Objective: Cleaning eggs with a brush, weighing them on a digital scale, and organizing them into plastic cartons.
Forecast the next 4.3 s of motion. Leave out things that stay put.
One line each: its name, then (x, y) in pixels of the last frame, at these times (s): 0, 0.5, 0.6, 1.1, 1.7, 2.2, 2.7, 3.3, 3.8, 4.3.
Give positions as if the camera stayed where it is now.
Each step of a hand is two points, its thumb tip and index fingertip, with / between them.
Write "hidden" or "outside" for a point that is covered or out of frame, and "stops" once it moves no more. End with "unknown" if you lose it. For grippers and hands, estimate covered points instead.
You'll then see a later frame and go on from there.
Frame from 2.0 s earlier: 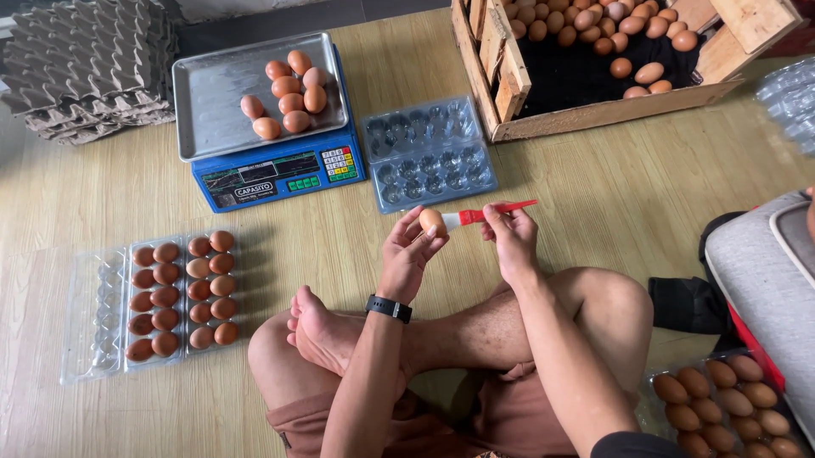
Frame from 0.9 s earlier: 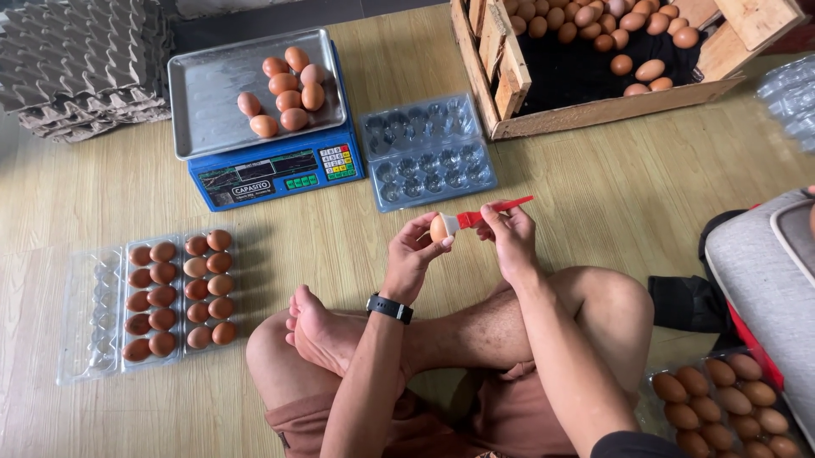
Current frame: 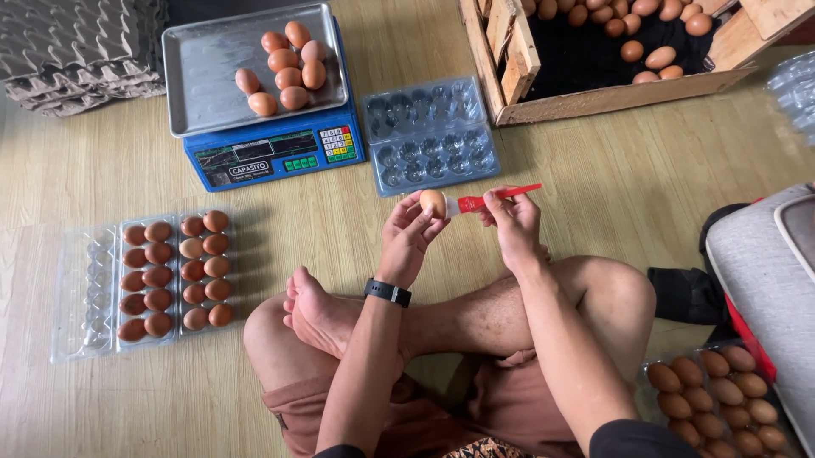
brown egg: (433, 204) (435, 203) (436, 206) (444, 207) (442, 205) (446, 215) (432, 205) (437, 206) (441, 208) (444, 211)
left hand: (430, 208)/(423, 189) (433, 211)/(425, 189) (435, 211)/(426, 189) (439, 213)/(433, 192) (441, 215)/(433, 190) (451, 223)/(440, 197) (431, 212)/(422, 188) (435, 214)/(427, 190) (442, 218)/(431, 192) (447, 221)/(435, 196)

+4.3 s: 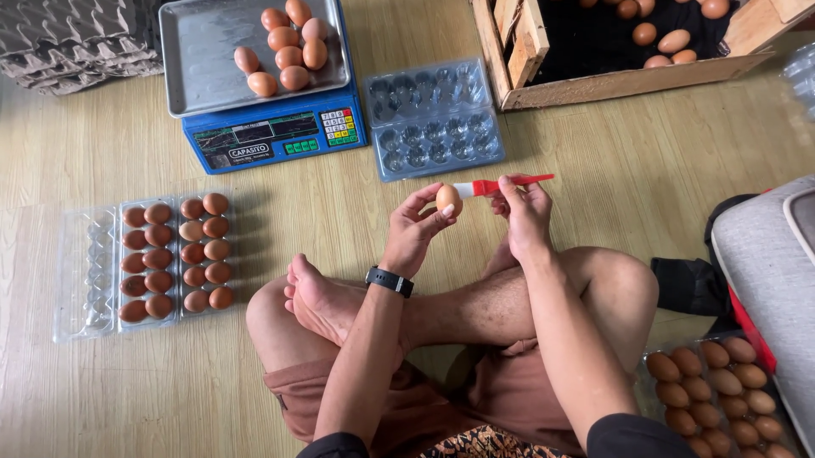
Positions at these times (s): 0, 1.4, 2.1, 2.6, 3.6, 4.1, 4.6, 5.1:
left hand: (451, 210)/(440, 184) (435, 200)/(427, 175) (442, 206)/(433, 180) (449, 211)/(439, 184) (430, 199)/(428, 175) (439, 202)/(438, 178) (437, 201)/(433, 176) (431, 199)/(425, 176)

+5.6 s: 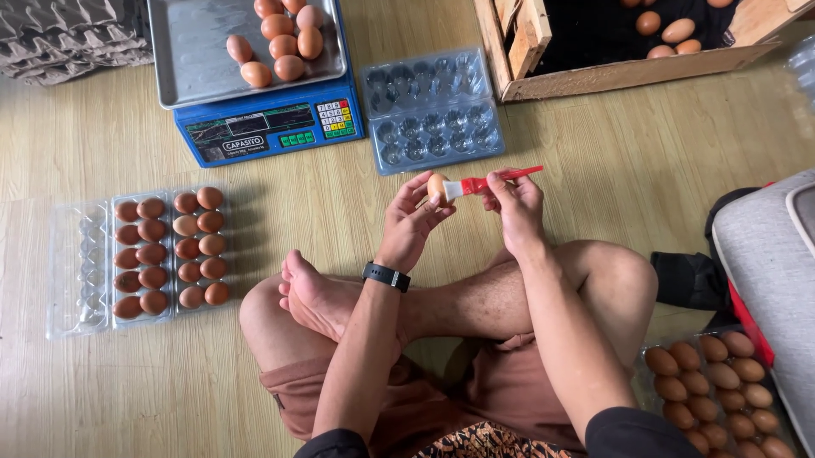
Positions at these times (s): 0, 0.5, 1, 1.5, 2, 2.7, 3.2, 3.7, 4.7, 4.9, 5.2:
brown egg: (438, 190) (448, 198) (437, 188) (441, 191) (450, 198) (432, 188) (437, 191) (444, 196) (451, 205) (437, 192) (435, 189)
left hand: (438, 197)/(430, 171) (453, 210)/(441, 180) (434, 197)/(426, 169) (440, 200)/(431, 174) (455, 210)/(442, 180) (430, 192)/(423, 171) (435, 197)/(426, 174) (444, 201)/(434, 178) (459, 212)/(445, 190) (441, 199)/(432, 180) (436, 195)/(426, 172)

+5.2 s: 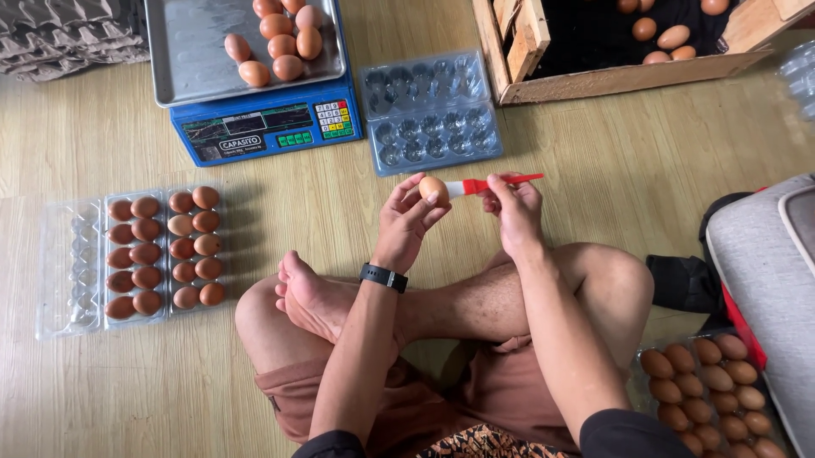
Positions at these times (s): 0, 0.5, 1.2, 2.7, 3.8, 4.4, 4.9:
brown egg: (433, 191) (436, 192) (448, 201) (441, 198) (440, 200) (428, 193) (434, 184)
left hand: (434, 197)/(424, 174) (437, 200)/(425, 175) (453, 213)/(440, 181) (450, 210)/(436, 180) (444, 211)/(430, 184) (432, 202)/(420, 177) (442, 194)/(427, 166)

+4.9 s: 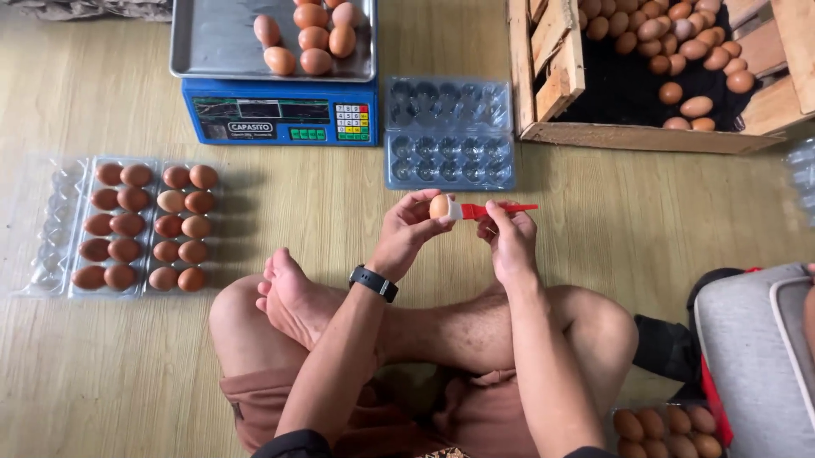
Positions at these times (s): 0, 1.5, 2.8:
red brush with white bristles: (490, 210) (517, 209) (496, 219)
right hand: (489, 201)/(492, 206) (518, 201)/(521, 207) (495, 213)/(499, 214)

